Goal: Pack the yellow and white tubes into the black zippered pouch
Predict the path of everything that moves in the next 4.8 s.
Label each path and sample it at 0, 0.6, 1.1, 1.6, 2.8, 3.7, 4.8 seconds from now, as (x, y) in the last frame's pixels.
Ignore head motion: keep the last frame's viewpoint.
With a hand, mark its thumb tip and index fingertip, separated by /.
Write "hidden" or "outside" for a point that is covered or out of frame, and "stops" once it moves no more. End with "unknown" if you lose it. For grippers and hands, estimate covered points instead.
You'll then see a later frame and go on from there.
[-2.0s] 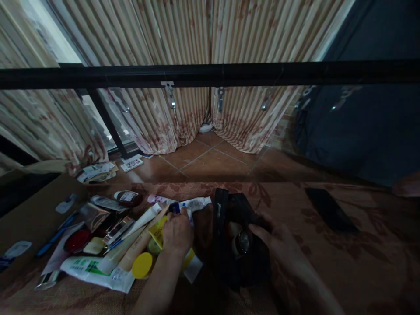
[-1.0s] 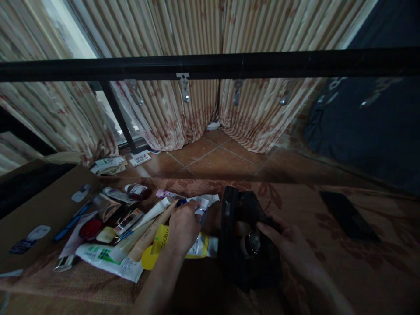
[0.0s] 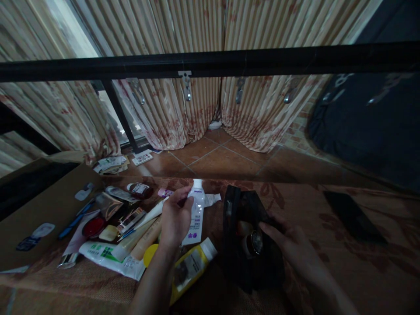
clear bottle with purple print and white cap: (194, 214) (190, 227) (195, 239) stops
left hand: (192, 197)/(193, 187) (191, 211)/(199, 205) (184, 209)/(189, 210) (187, 222)/(183, 215) (190, 212)/(194, 207) (191, 211)/(192, 210) (206, 253)/(205, 243)

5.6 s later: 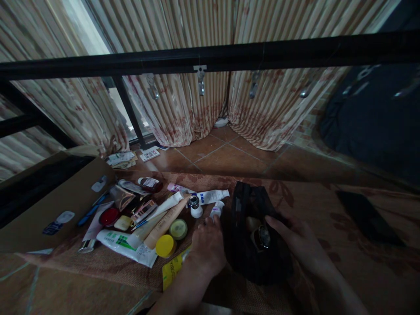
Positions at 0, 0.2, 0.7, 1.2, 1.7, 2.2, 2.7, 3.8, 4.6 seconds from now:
yellow tube with white cap: (180, 263) (176, 264) (218, 223) (213, 242) (216, 242) (218, 237) (214, 245) (223, 226) (223, 226)
left hand: (216, 250)/(217, 217) (212, 245)/(217, 215) (210, 228)/(212, 211) (215, 217)/(209, 212) (213, 236)/(210, 226) (212, 237)/(215, 229) (210, 228)/(207, 218) (222, 231)/(217, 222) (222, 231)/(217, 223)

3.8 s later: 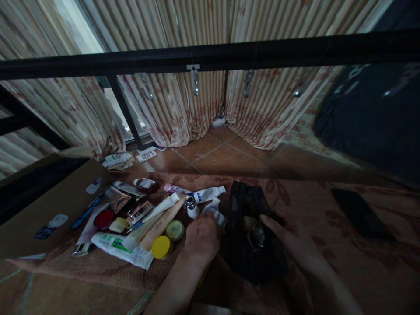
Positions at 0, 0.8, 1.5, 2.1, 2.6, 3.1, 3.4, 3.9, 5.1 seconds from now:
yellow tube with white cap: (219, 226) (220, 226) (216, 265) stops
clear bottle with purple print and white cap: (210, 211) (210, 211) (204, 226) stops
cosmetic bottle with round shiny lid: (257, 235) (257, 235) (257, 235) (256, 236) (262, 240) (261, 238) (265, 239) (266, 240) (261, 236)
left hand: (219, 231)/(214, 222) (219, 231)/(214, 223) (215, 206)/(217, 198) (235, 225)/(229, 193) (223, 225)/(230, 195) (249, 215)/(262, 203) (253, 229)/(256, 226) (253, 220)/(251, 216) (234, 199)/(233, 191)
right hand: (260, 214)/(256, 213) (260, 214)/(256, 215) (262, 212)/(260, 209) (257, 232)/(254, 206) (265, 236)/(259, 220) (261, 237)/(258, 228) (265, 237)/(259, 228) (267, 239)/(260, 227) (278, 217)/(271, 201)

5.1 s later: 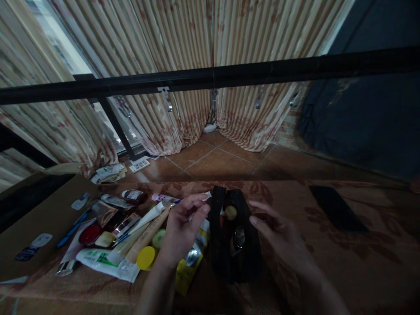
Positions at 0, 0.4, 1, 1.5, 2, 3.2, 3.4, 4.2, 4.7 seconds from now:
yellow tube with white cap: (193, 256) (193, 256) (193, 256) (201, 238) (204, 233) (198, 233) (198, 233) (199, 255) (199, 258)
left hand: (208, 206)/(209, 197) (217, 212)/(215, 209) (196, 211)/(202, 209) (195, 234)/(199, 228) (196, 246)/(203, 233) (198, 230)/(200, 220) (198, 231)/(200, 221) (198, 231)/(202, 225) (203, 230)/(204, 229)
right hand: (252, 218)/(248, 203) (252, 210)/(251, 207) stops

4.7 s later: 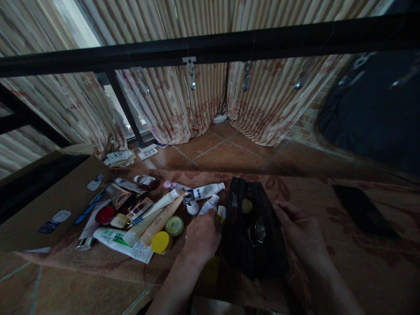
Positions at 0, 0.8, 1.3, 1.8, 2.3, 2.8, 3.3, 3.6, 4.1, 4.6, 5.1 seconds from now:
yellow tube with white cap: (216, 248) (217, 248) (217, 247) (216, 222) (214, 208) (211, 205) (213, 206) (184, 220) (177, 228) (198, 220) (209, 222)
left hand: (217, 220)/(217, 219) (216, 221)/(216, 220) (212, 229)/(215, 220) (208, 204)/(211, 194) (210, 201)/(205, 183) (205, 201)/(203, 189) (206, 196)/(202, 193) (192, 197)/(197, 197) (154, 192)/(207, 190) (186, 188)/(217, 187) (194, 188)/(227, 193)

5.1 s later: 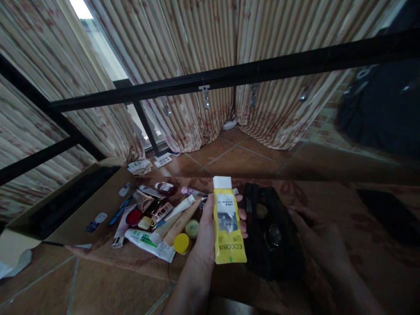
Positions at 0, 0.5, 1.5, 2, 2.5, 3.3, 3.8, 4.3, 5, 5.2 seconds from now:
yellow tube with white cap: (227, 222) (235, 215) (255, 203) (257, 205) (256, 207) (266, 210) (271, 206) (277, 211) (273, 204) (270, 203)
left hand: (212, 193)/(241, 197) (240, 208)/(234, 200) (263, 219)/(262, 203) (260, 218)/(260, 204) (252, 211)/(253, 212) (238, 203)/(237, 202) (245, 209)/(238, 200) (257, 221)/(245, 206) (262, 224)/(257, 213) (262, 225)/(257, 213)
right hand: (289, 211)/(286, 210) (300, 209)/(296, 206) (271, 213)/(266, 202) (265, 218)/(260, 204) (270, 215)/(264, 204) (303, 204)/(301, 192) (304, 201)/(302, 218) (313, 202)/(318, 225) (298, 203)/(292, 205) (291, 205)/(285, 199)

